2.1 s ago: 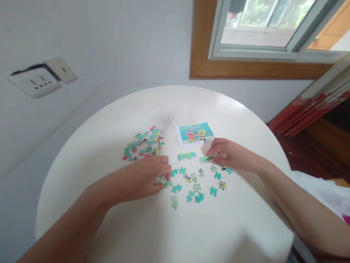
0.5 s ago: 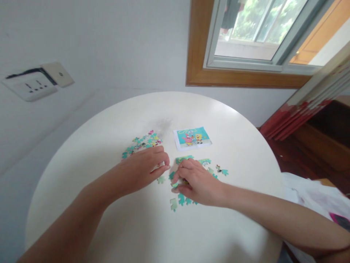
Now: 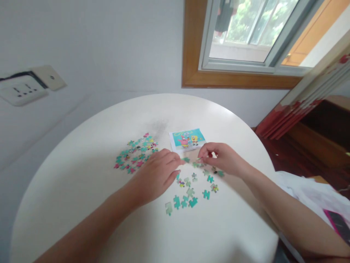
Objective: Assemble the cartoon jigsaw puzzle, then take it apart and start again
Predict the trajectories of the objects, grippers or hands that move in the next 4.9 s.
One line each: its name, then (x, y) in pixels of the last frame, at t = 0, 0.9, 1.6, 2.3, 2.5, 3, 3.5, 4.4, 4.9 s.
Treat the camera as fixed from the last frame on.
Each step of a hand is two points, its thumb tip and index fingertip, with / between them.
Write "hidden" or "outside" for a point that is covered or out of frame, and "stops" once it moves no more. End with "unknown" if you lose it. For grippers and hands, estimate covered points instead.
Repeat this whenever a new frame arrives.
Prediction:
left hand: (178, 170)/(184, 166) (200, 181)/(204, 168) (175, 152)/(184, 144) (164, 148)/(171, 140) (162, 147)/(168, 139) (165, 153)/(171, 145) (164, 155)/(170, 150) (160, 153)/(167, 148) (160, 152)/(166, 148)
right hand: (199, 161)/(198, 162) (208, 158)/(206, 159) (208, 163)/(201, 159) (202, 167)/(197, 164) (202, 164)/(197, 161) (202, 160)/(198, 157) (201, 159)/(197, 157) (205, 160)/(200, 157) (205, 159)/(200, 157)

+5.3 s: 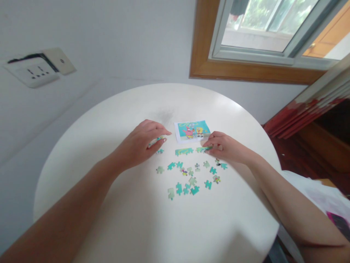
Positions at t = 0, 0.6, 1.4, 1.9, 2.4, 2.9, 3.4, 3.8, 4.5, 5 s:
left hand: (164, 140)/(170, 136) (163, 140)/(170, 136) (163, 140)/(170, 136) (163, 140)/(170, 136) (164, 140)/(170, 136) (164, 140)/(170, 136) (164, 140)/(171, 137) (167, 149)/(180, 150) (169, 150)/(181, 150) (173, 156)/(186, 156)
right hand: (208, 152)/(204, 148) (204, 155)/(200, 146) (204, 152)/(199, 148) (204, 152)/(199, 148) (204, 152)/(199, 148) (204, 152)/(199, 148) (204, 152)/(199, 148) (202, 148)/(197, 144) (194, 154)/(191, 147) (194, 152)/(191, 149)

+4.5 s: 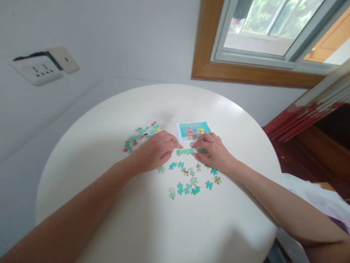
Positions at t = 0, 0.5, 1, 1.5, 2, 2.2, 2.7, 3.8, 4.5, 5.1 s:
green jigsaw piece: hidden hidden hidden hidden hidden hidden (212, 150) (204, 150) stops
teal and green jigsaw edge piece: (191, 151) (191, 151) (191, 150) (191, 150) (192, 150) (193, 151) (218, 145) hidden hidden (223, 145)
left hand: (171, 150)/(183, 150) (175, 156)/(188, 156) (176, 155)/(188, 157) (176, 155)/(188, 156) (176, 155)/(188, 157) (176, 155)/(188, 157) (176, 155)/(189, 157) (176, 155)/(188, 156) (177, 154)/(188, 154) (177, 152)/(188, 151)
right hand: (195, 155)/(192, 148) (196, 153)/(192, 149) (195, 152)/(192, 147) (195, 151)/(191, 148) (196, 151)/(192, 146) (196, 151)/(194, 149) (221, 143)/(219, 143) (197, 152)/(194, 149) (196, 152)/(192, 151) (213, 143)/(203, 143)

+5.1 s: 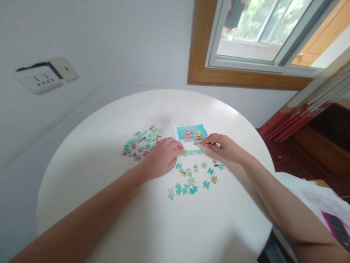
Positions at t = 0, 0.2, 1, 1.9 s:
left hand: (175, 154)/(186, 153) (164, 143)/(174, 143) (161, 143)/(167, 148) (164, 147)/(171, 153)
right hand: (209, 145)/(200, 145) (210, 146)/(200, 146) (214, 148)/(201, 150) (214, 147)/(207, 152)

